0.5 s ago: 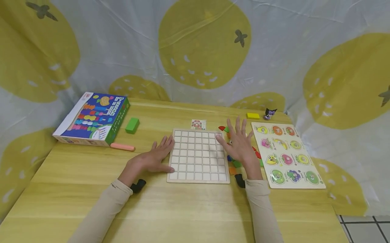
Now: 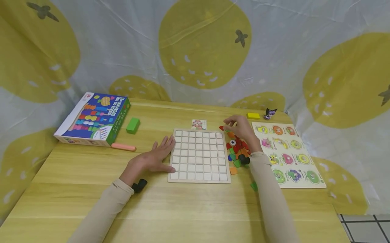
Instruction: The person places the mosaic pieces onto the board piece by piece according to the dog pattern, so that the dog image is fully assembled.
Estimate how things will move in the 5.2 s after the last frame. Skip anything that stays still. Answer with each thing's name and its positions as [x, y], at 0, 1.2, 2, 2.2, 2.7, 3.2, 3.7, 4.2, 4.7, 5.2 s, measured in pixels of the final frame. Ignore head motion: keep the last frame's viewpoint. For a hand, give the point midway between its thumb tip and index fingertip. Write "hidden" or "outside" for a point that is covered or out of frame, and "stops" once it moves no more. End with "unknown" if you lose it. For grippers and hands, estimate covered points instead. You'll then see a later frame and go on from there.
red quarter-circle tile: [221, 128] [220, 126] [187, 132] [187, 132] [186, 134] stops
right hand: [220, 125] [218, 125] [184, 129] [182, 129] [181, 131] [181, 133] [200, 123] [228, 129] [229, 137] [228, 139]

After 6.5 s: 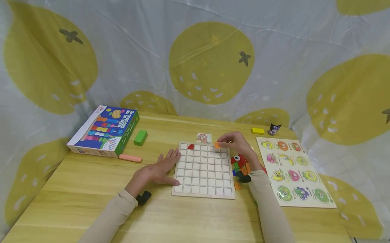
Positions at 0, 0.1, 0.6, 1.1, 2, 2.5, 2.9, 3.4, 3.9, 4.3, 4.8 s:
orange square tile: [217, 145] [213, 145] [200, 146] [198, 148] stops
red quarter-circle tile: hidden hidden hidden hidden hidden hidden [242, 156] [242, 156] [243, 155] [241, 154] [229, 148]
right hand: [214, 143] [210, 144] [197, 144] [195, 146] [206, 139] [228, 143] [237, 152] [239, 156] [240, 156] [239, 153] [225, 149]

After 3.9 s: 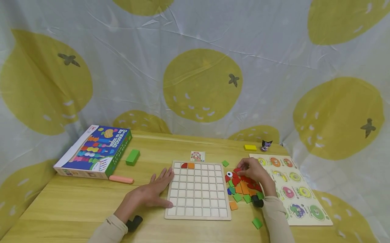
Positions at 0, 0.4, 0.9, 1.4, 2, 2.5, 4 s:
red quarter-circle tile: [237, 171] [235, 169] [223, 164] [204, 162] [197, 163] stops
right hand: [234, 172] [233, 169] [219, 165] [201, 163] [195, 164] stops

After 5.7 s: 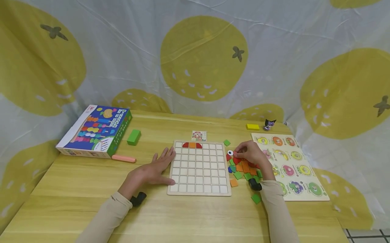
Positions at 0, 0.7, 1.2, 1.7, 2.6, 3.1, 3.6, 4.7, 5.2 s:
red quarter-circle tile: [236, 153] [233, 148] [210, 151] [188, 153] [178, 151] stops
right hand: [231, 154] [228, 152] [204, 151] [183, 149] [174, 148] [178, 143] [226, 136] [246, 148] [247, 147]

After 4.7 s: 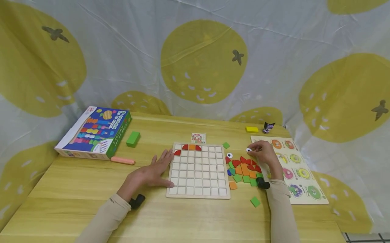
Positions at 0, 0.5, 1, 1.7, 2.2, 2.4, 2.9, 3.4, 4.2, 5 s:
round white eye tile: [249, 150] [249, 150] [241, 146] [204, 146] [186, 153] stops
right hand: [245, 150] [246, 150] [237, 145] [201, 145] [184, 150] [181, 151] [182, 151] [181, 153] [216, 144] [241, 157]

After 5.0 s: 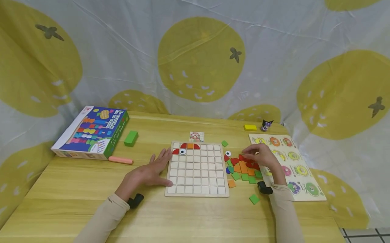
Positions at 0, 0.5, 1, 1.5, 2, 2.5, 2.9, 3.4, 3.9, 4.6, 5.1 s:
small red triangle tile: hidden [252, 160] [251, 159] [251, 159] [235, 149] [203, 150] [191, 152] stops
right hand: [239, 155] [247, 159] [248, 161] [249, 159] [232, 151] [200, 149] [187, 150] [186, 152] [185, 152] [215, 144] [225, 153]

